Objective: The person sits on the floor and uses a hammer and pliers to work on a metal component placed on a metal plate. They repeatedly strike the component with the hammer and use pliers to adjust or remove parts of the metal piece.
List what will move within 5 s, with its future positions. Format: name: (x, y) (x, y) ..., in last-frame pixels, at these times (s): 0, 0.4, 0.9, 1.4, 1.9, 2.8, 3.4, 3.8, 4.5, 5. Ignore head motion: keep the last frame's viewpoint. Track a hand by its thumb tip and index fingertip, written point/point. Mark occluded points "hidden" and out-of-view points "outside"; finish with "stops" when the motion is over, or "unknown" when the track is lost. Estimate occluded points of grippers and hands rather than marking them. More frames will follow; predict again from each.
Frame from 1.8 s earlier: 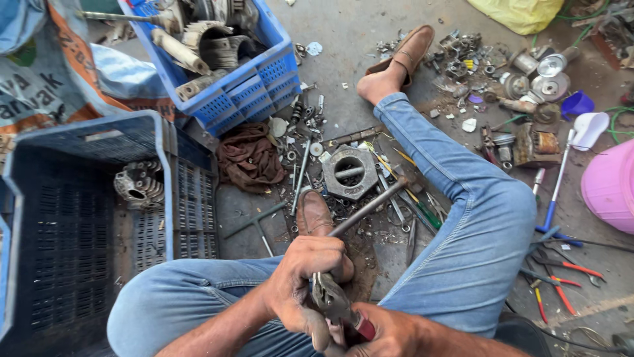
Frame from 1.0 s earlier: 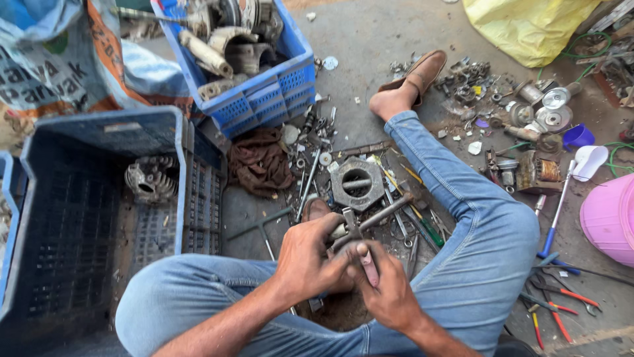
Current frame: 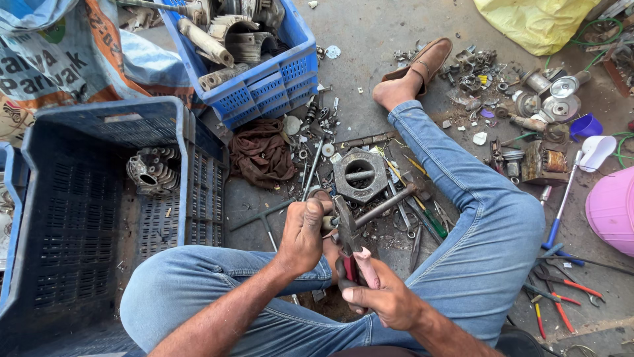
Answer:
pliers with red and pink handles: (352, 244) (355, 222) (347, 200) (367, 216) (351, 225) (351, 227) (349, 226) (357, 213) (357, 217) (353, 219)
small cylindrical metal part: (327, 223) (329, 210) (330, 189) (344, 194) (332, 201) (330, 205) (327, 207) (335, 198) stops
left hand: (315, 202)/(328, 228) (333, 203)/(325, 215) (338, 188)/(329, 196) (342, 204)/(340, 194) (316, 179)/(342, 194) (315, 182)/(342, 205) (315, 184)/(327, 210) (334, 193)/(332, 193) (343, 200)/(331, 203) (342, 204)/(334, 206)
right hand: (349, 293)/(341, 283) (352, 249)/(355, 238) (340, 213)/(348, 207) (359, 253)/(356, 242) (347, 265)/(342, 256) (355, 276)/(347, 266) (356, 271)/(344, 258) (363, 234)/(369, 219) (352, 246)/(351, 212) (351, 238)/(352, 232)

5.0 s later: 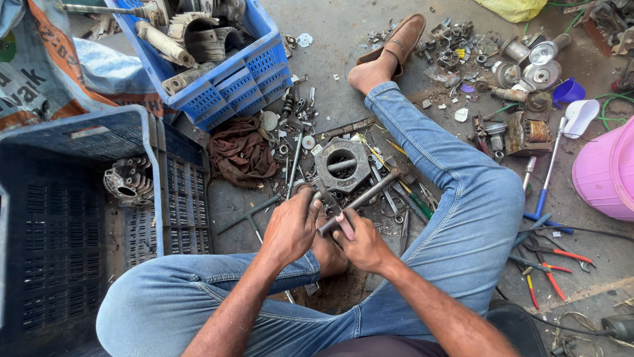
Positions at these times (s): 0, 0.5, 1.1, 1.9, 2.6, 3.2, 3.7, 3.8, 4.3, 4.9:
pliers with red and pink handles: (336, 212) (321, 191) (317, 213) (332, 189) (331, 207) (326, 194) (311, 191) (310, 192) (339, 226) (349, 235)
small cylindrical metal part: (315, 197) (299, 194) (294, 195) (307, 185) (309, 192) (306, 195) (293, 197) (292, 195) (318, 210) (327, 222)
left hand: (319, 200)/(312, 203) (315, 186)/(300, 195) (278, 172)/(301, 190) (302, 189)/(312, 175) (320, 195)/(314, 176) (315, 196)/(321, 197) (314, 190)/(293, 204) (312, 188)/(292, 194) (338, 226)/(338, 216) (348, 235)/(334, 221)
right hand: (335, 232)/(336, 226) (325, 201)/(344, 193) (324, 252)/(317, 243) (342, 210)/(343, 200) (331, 236)/(325, 231) (333, 205)/(348, 199) (318, 201)/(335, 190) (322, 200)/(333, 189) (350, 270)/(333, 252) (343, 265)/(348, 266)

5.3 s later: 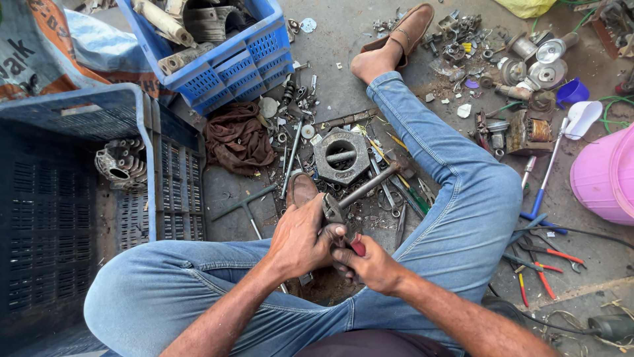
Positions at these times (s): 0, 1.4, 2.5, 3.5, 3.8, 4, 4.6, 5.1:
pliers with red and pink handles: (342, 228) (361, 268) (348, 217) (332, 226) (330, 231) (334, 221) (323, 191) (307, 205)
small cylindrical metal part: (324, 217) (329, 241) (317, 204) (309, 204) (305, 207) (307, 202) (298, 191) (285, 184)
left hand: (342, 229)/(328, 215) (340, 271)/(351, 228) (325, 216)/(313, 197) (294, 186)/(305, 198) (291, 187)/(317, 203) (295, 185)/(308, 198) (301, 187)/(302, 185) (271, 172)/(283, 181)
right hand: (334, 253)/(340, 259) (370, 282)/(354, 283) (346, 249)/(345, 203) (334, 275)/(326, 252) (336, 284)/(327, 266) (339, 271)/(328, 250) (329, 201)/(345, 192) (310, 219)/(322, 210)

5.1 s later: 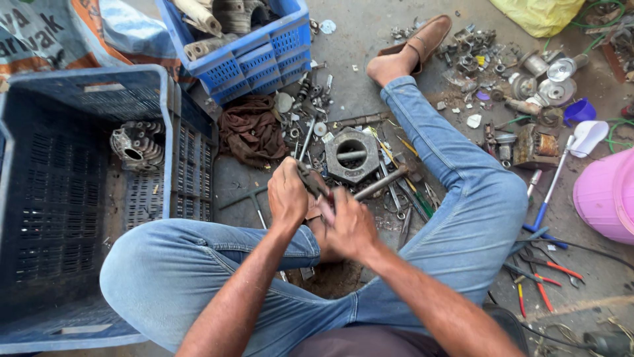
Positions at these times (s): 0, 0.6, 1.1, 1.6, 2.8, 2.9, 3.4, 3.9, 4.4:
pliers with red and pink handles: (319, 194) (319, 208) (331, 208) (345, 190) (345, 198) (343, 200) (328, 192) (334, 199) (332, 208)
small cylindrical metal part: (300, 173) (298, 184) (309, 184) (320, 176) (325, 181) (323, 185) (307, 190) stops
left hand: (288, 159)/(298, 170) (281, 164)/(308, 164) (294, 160)/(324, 178) (326, 177)/(318, 177) (332, 188)/(322, 181) (340, 193)/(321, 188) (328, 189)/(307, 196) (316, 173)/(317, 189) (298, 169)/(316, 176)
right hand: (322, 209)/(334, 201) (322, 254)/(318, 237) (337, 260)/(324, 241) (353, 215)/(356, 195) (345, 225)/(348, 205) (344, 222)/(350, 209) (334, 200)/(346, 188) (336, 222)/(341, 210) (335, 247)/(327, 233)

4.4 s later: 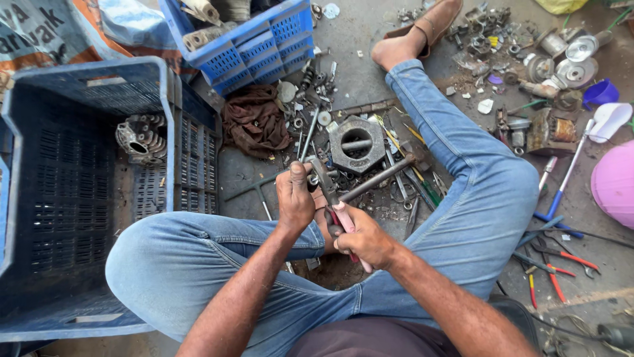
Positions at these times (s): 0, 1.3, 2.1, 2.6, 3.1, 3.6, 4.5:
pliers with red and pink handles: (334, 201) (351, 192) (344, 197) (365, 238) (369, 252) (357, 239) (373, 225)
small cylindrical metal part: (311, 179) (328, 172) (326, 185) (343, 210) (347, 226) (339, 218) (334, 207)
left hand: (298, 162)/(318, 169) (328, 170)/(326, 170) (348, 187)/(334, 183) (361, 229)/(364, 216) (365, 244)/(362, 224) (350, 226)/(340, 211) (345, 217)/(344, 210)
right hand: (337, 241)/(329, 227) (347, 223)/(344, 196) (343, 218)/(349, 187) (400, 276)/(344, 263) (368, 292)/(370, 287) (348, 270)/(360, 268) (366, 252)/(361, 247)

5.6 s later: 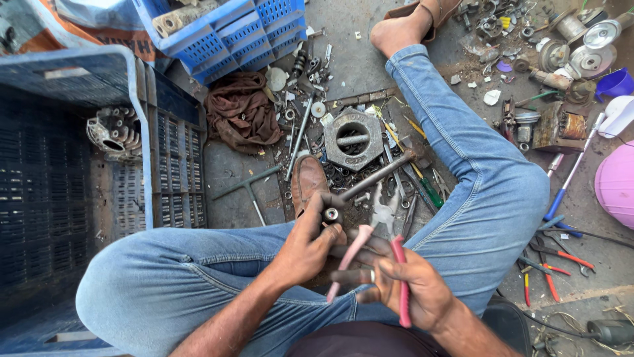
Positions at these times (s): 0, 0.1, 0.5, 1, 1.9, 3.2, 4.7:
pliers with red and pink handles: (380, 233) (381, 241) (362, 272) (366, 272) (370, 285) (396, 234) (442, 251)
small cylindrical metal part: (330, 215) (329, 214) (330, 216) (335, 223) (337, 242) (315, 217) (335, 209)
left hand: (337, 226)/(340, 205) (336, 219)/(338, 206) (329, 222)/(338, 208) (334, 234)/(342, 213) (335, 249)/(341, 233) (333, 228)/(320, 219) (340, 217)/(336, 204)
right hand: (382, 264)/(348, 238) (384, 282)/(351, 248) (374, 315)/(353, 312) (379, 313)/(357, 316) (382, 318)/(382, 326) (379, 270)/(384, 268) (431, 279)/(411, 258)

